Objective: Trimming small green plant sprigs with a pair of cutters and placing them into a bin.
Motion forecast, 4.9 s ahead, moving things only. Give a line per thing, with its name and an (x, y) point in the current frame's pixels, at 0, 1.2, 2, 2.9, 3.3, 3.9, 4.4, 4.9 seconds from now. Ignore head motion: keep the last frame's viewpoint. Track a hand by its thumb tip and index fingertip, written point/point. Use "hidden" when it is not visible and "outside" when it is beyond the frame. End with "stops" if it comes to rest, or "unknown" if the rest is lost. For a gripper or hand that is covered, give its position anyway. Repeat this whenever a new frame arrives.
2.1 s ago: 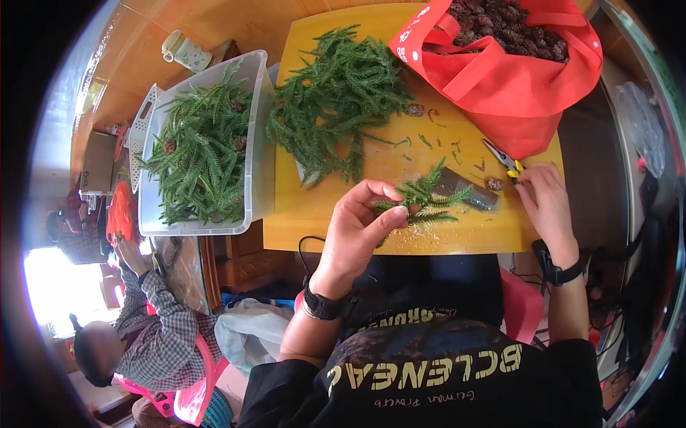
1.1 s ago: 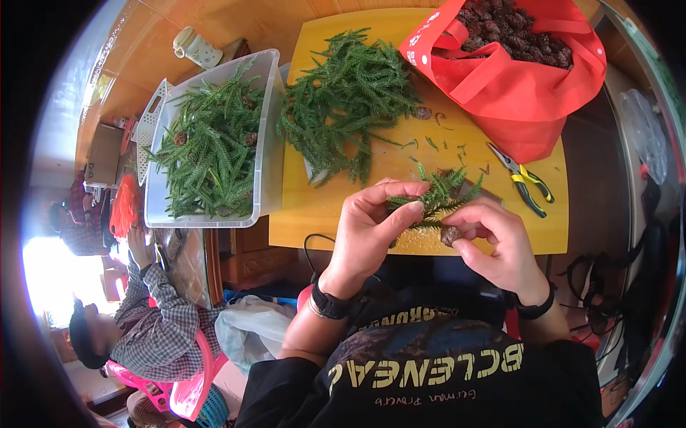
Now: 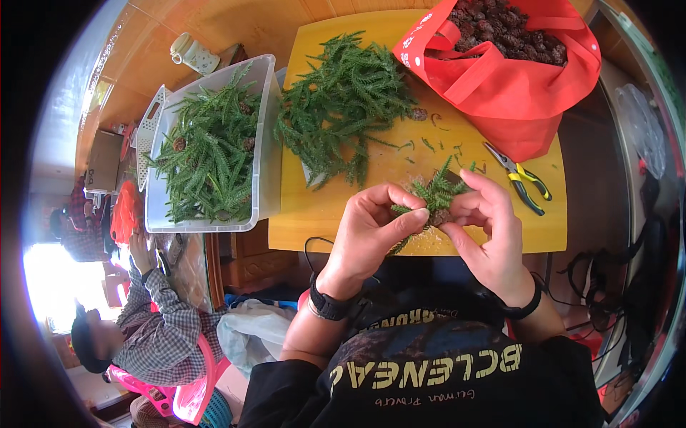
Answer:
bunch of green sprigs: (435, 200) (435, 214) (442, 221) (451, 227) (451, 226) (444, 215) (438, 201) (446, 214)
left hand: (421, 216)/(417, 211) (437, 236)/(422, 211) (444, 237)/(427, 219) (448, 246)/(435, 226) (447, 246)/(438, 227) (447, 238)/(435, 219) (449, 233)/(449, 226) (450, 232)/(438, 216)
right hand: (446, 228)/(464, 172) (446, 221)/(440, 171) (462, 209)/(458, 200) (453, 227)/(456, 206) (455, 229)/(461, 210) (454, 212)/(468, 213) (459, 206)/(476, 206) (468, 214)/(471, 201)

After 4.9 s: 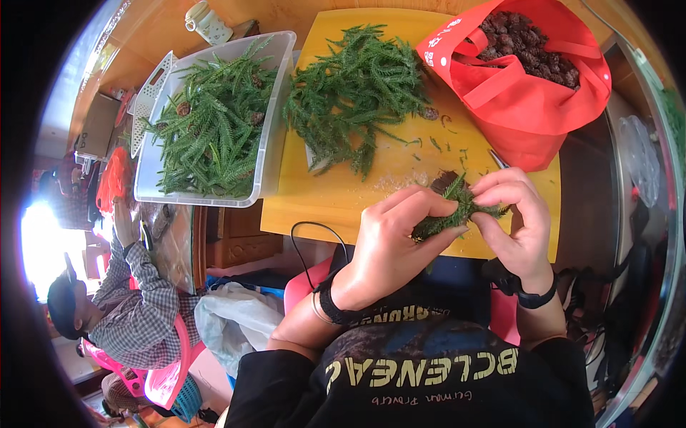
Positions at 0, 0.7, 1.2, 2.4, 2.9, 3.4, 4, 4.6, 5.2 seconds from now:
bunch of green sprigs: (457, 211) (456, 218) (450, 240) (444, 273) (441, 260) (450, 193) (448, 223) (434, 260) (447, 174)
yellow and black pliers: (511, 177) (511, 177) (523, 186) (512, 253) (514, 244) (515, 224) (521, 241) (511, 247) (510, 220)
small brown pine cone: hidden hidden (446, 242) (440, 273) (440, 260) (445, 248) (451, 234) (438, 259) hidden
left hand: (457, 230)/(449, 212) (440, 237)/(435, 213) (438, 258)/(434, 227) (430, 293)/(439, 258) (435, 282)/(436, 249) (444, 216)/(436, 201) (440, 251)/(435, 216) (433, 280)/(440, 242) (440, 214)/(434, 198)
right hand: (477, 214)/(483, 201) (533, 194)/(540, 171) (530, 213)/(539, 206) (528, 267)/(546, 252) (522, 256)/(545, 246) (516, 245)/(538, 246) (524, 278)/(526, 249) (515, 277)/(534, 250) (525, 258)/(538, 242)

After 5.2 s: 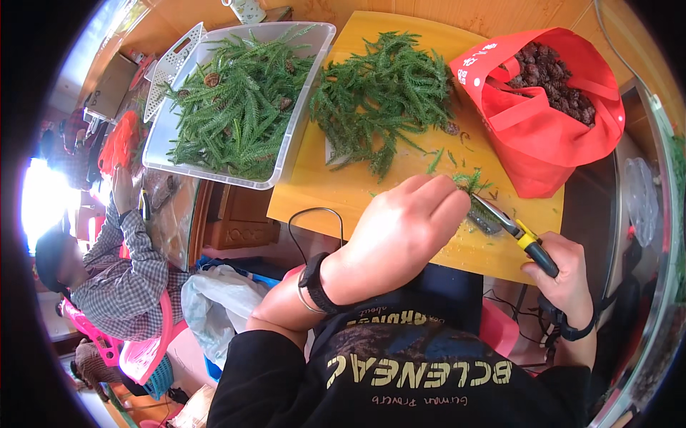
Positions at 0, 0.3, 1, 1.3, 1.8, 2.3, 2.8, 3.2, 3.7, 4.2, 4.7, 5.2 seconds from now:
bunch of green sprigs: (467, 186) (458, 218) (450, 247) (447, 258) (463, 217) (461, 236) (446, 264) (465, 195) (447, 255) (449, 248) (455, 223) (436, 261)
yellow and black pliers: (522, 235) (522, 239) (519, 245) (514, 251) (520, 238) (518, 243) (510, 255) (517, 237) (511, 247) (511, 248) (512, 237) (506, 249)
small brown pine cone: hidden hidden (454, 250) (446, 261) (452, 252) (458, 243) (443, 266) (444, 262) (444, 257) (448, 253) (441, 257) (434, 262)
left hand: (455, 222)/(453, 206) (454, 234)/(451, 205) (448, 270)/(455, 231) (438, 277)/(448, 244) (449, 237)/(453, 206) (450, 264)/(451, 225) (439, 279)/(443, 244) (448, 220)/(450, 202) (439, 275)/(444, 235) (442, 269)/(445, 233) (445, 240)/(442, 211) (430, 270)/(438, 238)
right hand: (523, 275)/(536, 261) (522, 280)/(528, 260) (515, 290)/(521, 259) (508, 293)/(526, 264) (509, 275)/(532, 264) (513, 286)/(519, 259) (503, 293)/(519, 270) (512, 278)/(532, 270) (504, 294)/(521, 264) (503, 290)/(518, 268) (503, 278)/(521, 260) (499, 292)/(516, 265)

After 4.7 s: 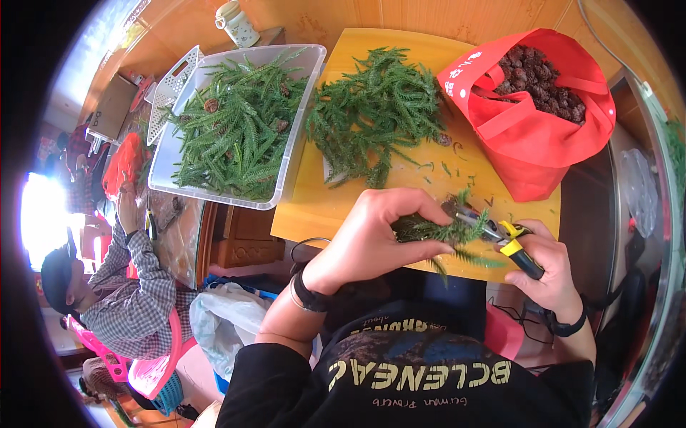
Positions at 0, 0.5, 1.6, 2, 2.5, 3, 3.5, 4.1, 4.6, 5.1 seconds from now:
bunch of green sprigs: (448, 231) (431, 268) (433, 262) (435, 251) (438, 240) (431, 268) (451, 210) (429, 266) (431, 267) (444, 234)
yellow and black pliers: (507, 240) (501, 252) (500, 250) (504, 249) (503, 242) (498, 252) (501, 238) (499, 248) (502, 252) (504, 239)
small brown pine cone: (435, 264) (429, 269) (432, 264) (435, 256) (438, 246) (428, 266) (425, 264) (421, 263) (424, 265) (437, 240)
left hand: (439, 248)/(435, 220) (425, 276)/(432, 247) (432, 277)/(439, 233) (434, 271)/(442, 231) (434, 261)/(442, 222) (421, 269)/(443, 243) (433, 244)/(444, 211) (416, 263)/(438, 240) (417, 270)/(439, 248) (435, 248)/(445, 213)
right hand: (500, 280)/(517, 262) (496, 294)/(512, 267) (500, 295)/(516, 270) (501, 291)/(523, 275) (500, 283)/(512, 260) (497, 296)/(509, 272) (500, 279)/(517, 271) (499, 293)/(501, 264) (498, 291)/(515, 272) (500, 281)/(517, 262)

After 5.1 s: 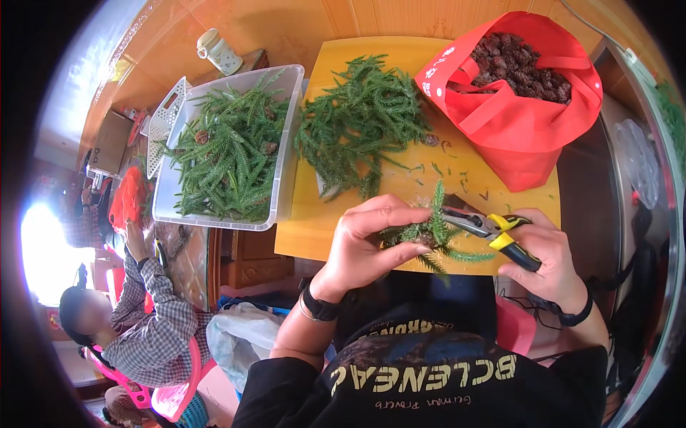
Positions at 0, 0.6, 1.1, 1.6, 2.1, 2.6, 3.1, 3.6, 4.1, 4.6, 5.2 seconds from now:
bunch of green sprigs: (431, 234) (430, 236) (433, 229) (433, 233) (431, 225) (429, 222) (424, 225) (426, 233) (428, 239) (437, 256) (431, 260)
yellow and black pliers: (496, 232) (498, 237) (508, 233) (511, 227) (513, 227) (510, 224) (513, 222) (515, 231) (513, 246) (518, 262) (515, 272)
left hand: (424, 249)/(428, 214) (421, 255)/(427, 220) (424, 243)/(428, 217) (428, 255)/(430, 222) (430, 248)/(427, 211) (429, 240)/(425, 211) (423, 240)/(422, 220) (424, 245)/(423, 229) (423, 247)/(425, 233) (433, 267)/(437, 250) (428, 274)/(425, 254)
right hand: (496, 275)/(513, 253) (497, 277)/(512, 255) (506, 269)/(543, 255) (511, 275)/(533, 249) (514, 275)/(520, 242) (508, 266)/(522, 243) (514, 268)/(545, 239) (521, 275)/(551, 244) (525, 282)/(547, 253) (545, 282)/(538, 281) (542, 299)/(529, 308)

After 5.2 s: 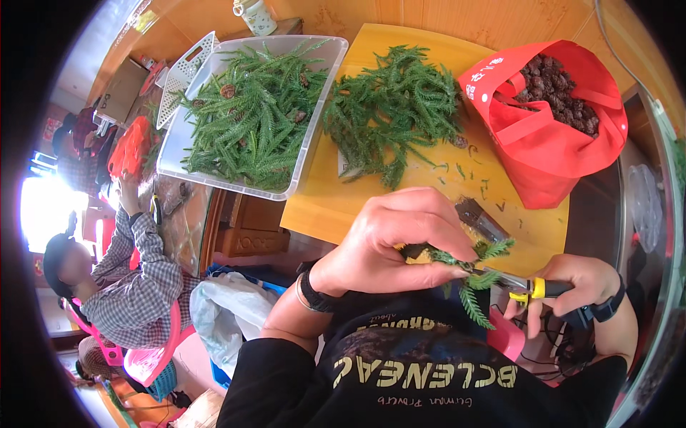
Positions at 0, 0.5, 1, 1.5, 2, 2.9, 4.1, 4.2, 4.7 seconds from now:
bunch of green sprigs: (466, 263) (467, 238) (463, 239) (468, 241) (469, 241) (470, 242) (471, 251) (471, 249) (483, 233)
yellow and black pliers: (532, 288) (537, 240) (529, 246) (533, 251) (530, 250) (531, 247) (536, 253) (536, 254) (539, 248)
left hand: (460, 277)/(463, 257) (460, 247)/(459, 232) (460, 245)/(462, 233) (464, 249)/(467, 237) (466, 248)/(469, 237) (464, 255)/(474, 234) (467, 264)/(475, 243) (468, 264)/(475, 244) (469, 253)/(472, 238)
right hand: (554, 317)/(537, 324) (532, 276)/(544, 254) (523, 277)/(543, 257) (528, 276)/(555, 260) (525, 283)/(548, 258) (528, 274)/(546, 250) (531, 270)/(551, 248) (532, 271)/(550, 246) (533, 272)/(550, 243)

